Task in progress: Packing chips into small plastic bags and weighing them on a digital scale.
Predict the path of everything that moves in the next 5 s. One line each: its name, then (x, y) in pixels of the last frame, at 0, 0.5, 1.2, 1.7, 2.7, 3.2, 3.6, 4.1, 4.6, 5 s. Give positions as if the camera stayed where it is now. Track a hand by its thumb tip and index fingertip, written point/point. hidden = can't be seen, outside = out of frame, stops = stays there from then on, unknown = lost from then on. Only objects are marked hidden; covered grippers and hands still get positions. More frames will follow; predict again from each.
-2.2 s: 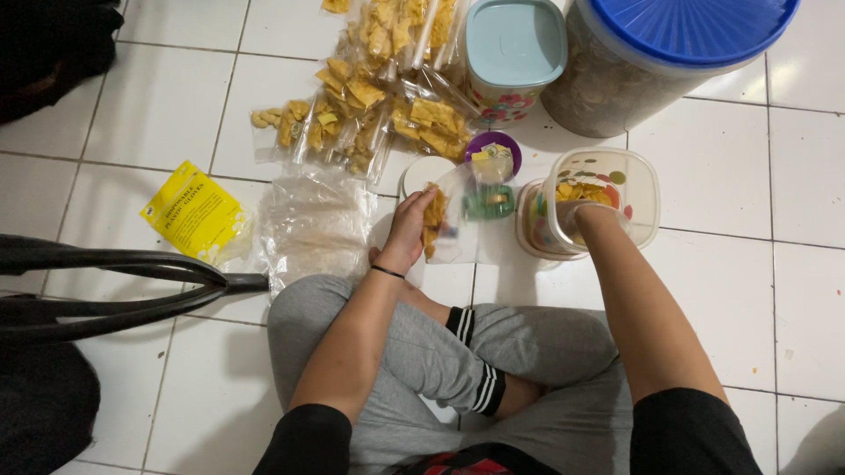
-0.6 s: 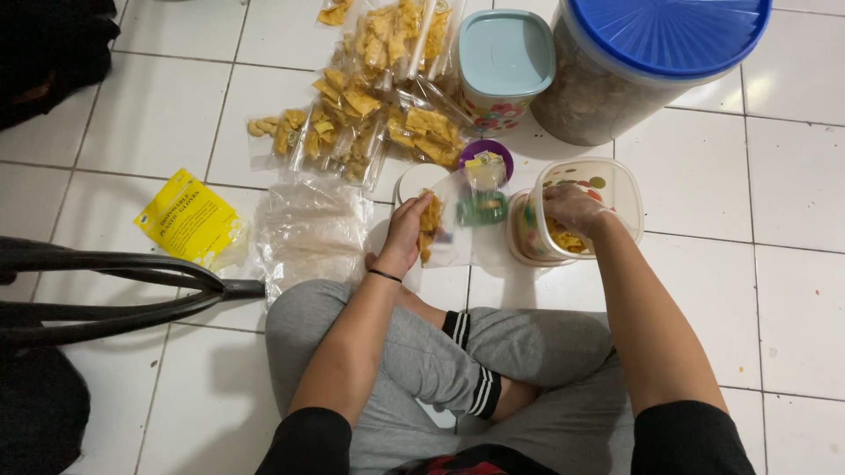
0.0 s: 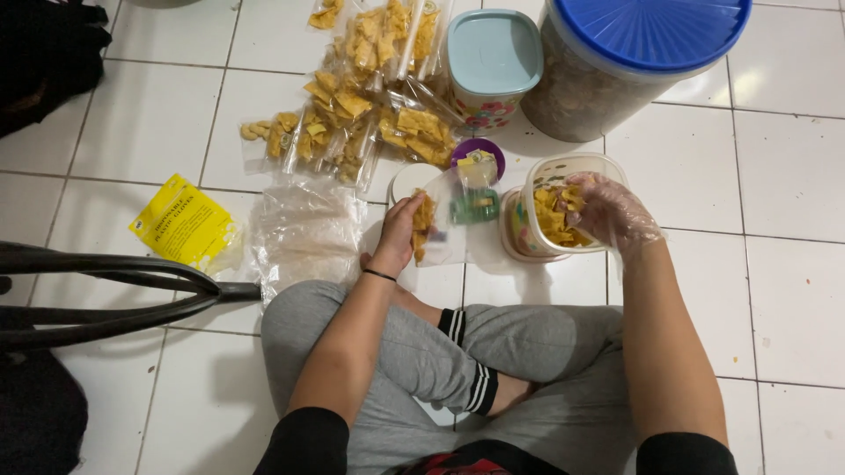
small clear plastic bag of chips: (432, 224) (433, 219) (430, 212) (408, 193) (418, 171) (418, 171) (418, 171) (419, 176) (466, 231) (530, 232)
left hand: (423, 192)/(423, 204) (423, 190)/(422, 203) (411, 184)/(416, 193) (377, 174)/(385, 184) (389, 197)/(390, 196) (399, 224)/(396, 227) (406, 224)/(403, 228) (400, 210)/(396, 210) (454, 227)/(457, 218) (512, 227)/(506, 220)
right hand: (580, 190)/(571, 179) (537, 184)/(540, 184) (446, 193)/(448, 177) (416, 220)/(438, 182) (491, 277)/(485, 269) (489, 280)/(484, 269) (459, 236)/(464, 218) (447, 163)/(449, 159) (488, 203)/(483, 200) (548, 267)/(555, 243)

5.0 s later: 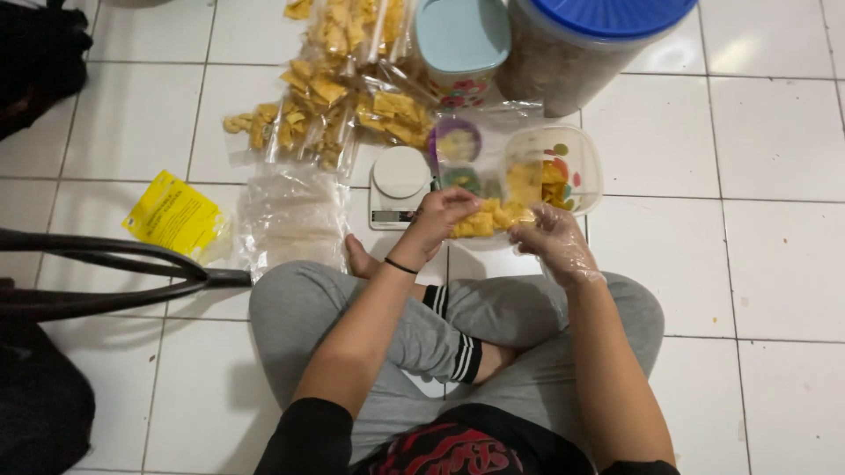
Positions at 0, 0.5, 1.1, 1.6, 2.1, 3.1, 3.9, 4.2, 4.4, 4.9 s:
small clear plastic bag of chips: (491, 205) (533, 218) (536, 221) (534, 223) (529, 225) (514, 240) (510, 240) (514, 228) (503, 216) (441, 216)
left hand: (477, 202)/(472, 197) (523, 217)/(521, 206) (528, 219)/(528, 206) (531, 225)/(524, 206) (518, 190)/(520, 203) (527, 230)/(522, 205) (523, 230)/(519, 218) (512, 209)/(512, 201) (495, 193)/(498, 190) (413, 203)/(419, 203)
right hand: (509, 236)/(516, 214) (542, 239)/(546, 225) (541, 246)/(545, 232) (542, 246)/(547, 232) (552, 221)/(553, 226) (552, 202)/(568, 201) (563, 185)/(575, 181) (559, 191)/(560, 188) (543, 201)/(544, 203) (465, 200)/(466, 196)

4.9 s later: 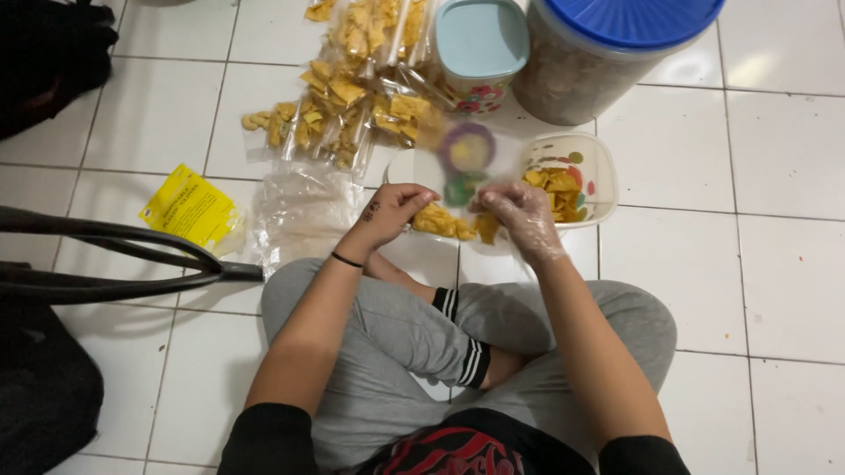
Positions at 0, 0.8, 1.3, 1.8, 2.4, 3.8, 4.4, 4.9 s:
small clear plastic bag of chips: (456, 211) (413, 167) (413, 167) (413, 167) (416, 171) (456, 242) (452, 224) (434, 215)
left hand: (427, 198)/(433, 198) (376, 184)/(378, 185) (385, 201)/(384, 205) (387, 203)/(386, 205) (391, 202)/(392, 205) (435, 228)/(428, 247) (437, 191)/(450, 214) (417, 181)/(430, 198)
right hand: (481, 196)/(482, 192) (459, 185)/(467, 182) (476, 259)/(472, 248) (471, 258)/(468, 246) (440, 153)/(451, 136) (486, 238)/(475, 227) (486, 216)/(479, 202) (533, 185)/(533, 169)

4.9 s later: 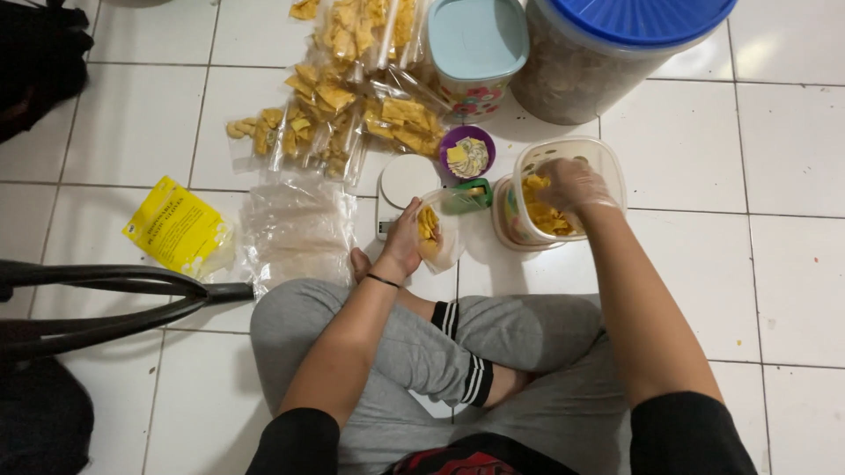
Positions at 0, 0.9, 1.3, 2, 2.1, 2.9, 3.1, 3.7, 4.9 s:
small clear plastic bag of chips: (434, 230) (438, 231) (438, 232) (436, 231) (437, 231) (437, 234) (439, 233) (439, 235) (420, 209)
left hand: (415, 193)/(429, 212) (415, 193)/(431, 206) (416, 193)/(430, 208) (414, 192)/(428, 209) (414, 194)/(429, 210) (415, 195)/(430, 212) (417, 196)/(430, 213) (417, 196)/(431, 214) (378, 193)/(400, 196)
right hand: (538, 194)/(537, 176) (545, 192)/(553, 188) (547, 196)/(551, 198) (544, 188)/(548, 196) (541, 189)/(545, 193) (539, 195)/(537, 186) (538, 196)/(541, 187) (540, 192)/(547, 192) (435, 233)/(480, 178)

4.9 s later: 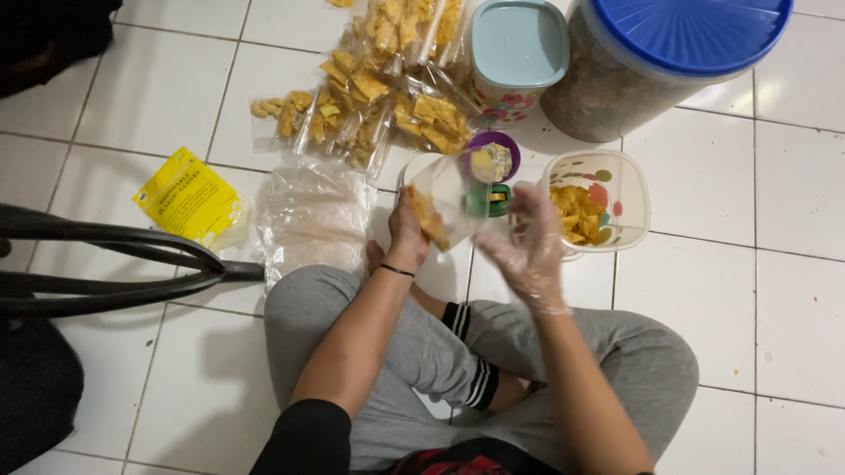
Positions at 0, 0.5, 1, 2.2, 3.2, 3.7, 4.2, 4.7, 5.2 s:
small clear plastic bag of chips: (437, 208) (426, 174) (428, 178) (430, 182) (416, 200) (485, 232) (562, 248) (579, 242) (575, 245)
left hand: (396, 188)/(416, 193) (391, 184)/(403, 201) (406, 204)/(410, 198) (408, 212)/(405, 213) (398, 194)/(376, 184) (455, 220)/(459, 230) (544, 219)/(538, 222) (557, 207)/(549, 202) (556, 210)/(552, 214)
right hand: (465, 232)/(513, 183) (461, 153)/(473, 139) (491, 284)/(488, 269) (446, 172)/(473, 153) (430, 197)/(428, 201) (528, 235)/(526, 241) (581, 253)/(583, 241) (601, 249)/(599, 251) (605, 257)/(595, 236)

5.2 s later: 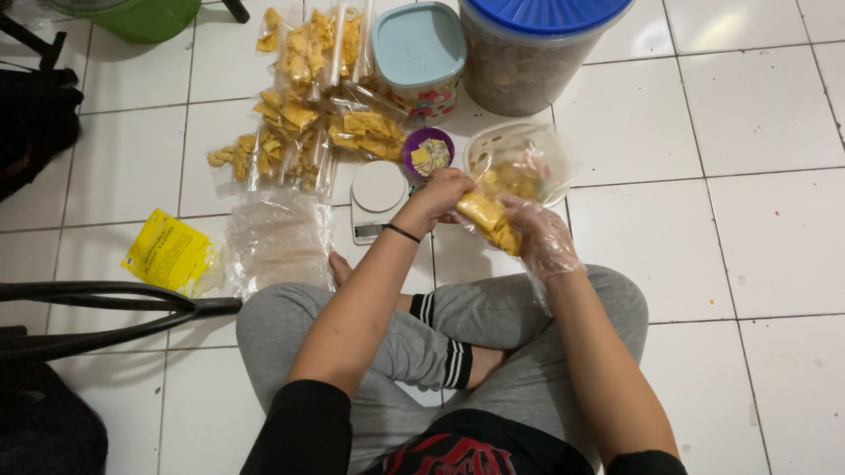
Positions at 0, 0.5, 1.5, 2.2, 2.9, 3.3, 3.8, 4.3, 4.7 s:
small clear plastic bag of chips: (496, 211) (431, 221) (372, 184) (372, 184) (370, 187) (391, 202) (442, 224) (465, 226) (469, 224)
left hand: (471, 184)/(472, 189) (406, 196)/(416, 194) (339, 203)/(344, 203) (346, 208)/(352, 208) (353, 205)/(355, 205) (387, 210)/(355, 186) (432, 218)/(433, 222) (460, 216)/(459, 218) (463, 216)/(461, 216)
right hand: (507, 212)/(502, 196) (444, 211)/(438, 212) (429, 252)/(428, 235) (435, 261)/(432, 251) (393, 172)/(396, 161) (407, 184)/(405, 188) (468, 243)/(472, 220) (493, 246)/(496, 239) (496, 239)/(498, 232)

